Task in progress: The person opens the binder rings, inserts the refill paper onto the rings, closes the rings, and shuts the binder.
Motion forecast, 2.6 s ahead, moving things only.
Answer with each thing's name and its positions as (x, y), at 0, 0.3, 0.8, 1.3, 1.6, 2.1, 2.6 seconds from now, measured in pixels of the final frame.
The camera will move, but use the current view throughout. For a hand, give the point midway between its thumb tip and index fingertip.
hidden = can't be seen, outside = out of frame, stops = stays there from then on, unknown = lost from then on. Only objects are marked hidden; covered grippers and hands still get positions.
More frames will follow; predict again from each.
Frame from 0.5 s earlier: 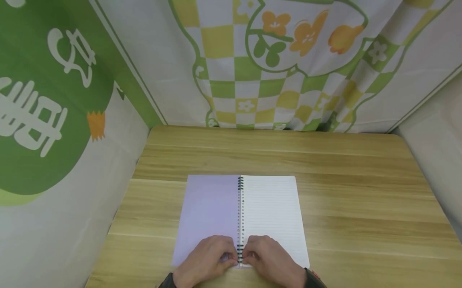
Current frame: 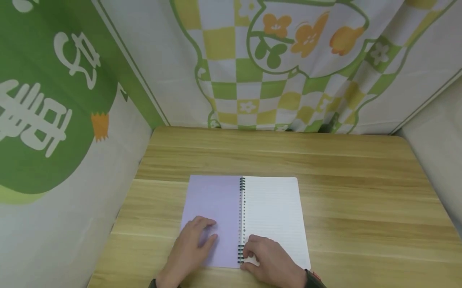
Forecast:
purple ring binder notebook: (242, 222) (243, 218) (243, 214) (243, 214) (253, 215) (267, 212) (276, 214)
left hand: (210, 229) (191, 221) (184, 219) (209, 232) (234, 236) (252, 245) (249, 245)
right hand: (237, 261) (237, 257) (237, 253) (245, 197) (246, 183) (265, 189) (290, 198)

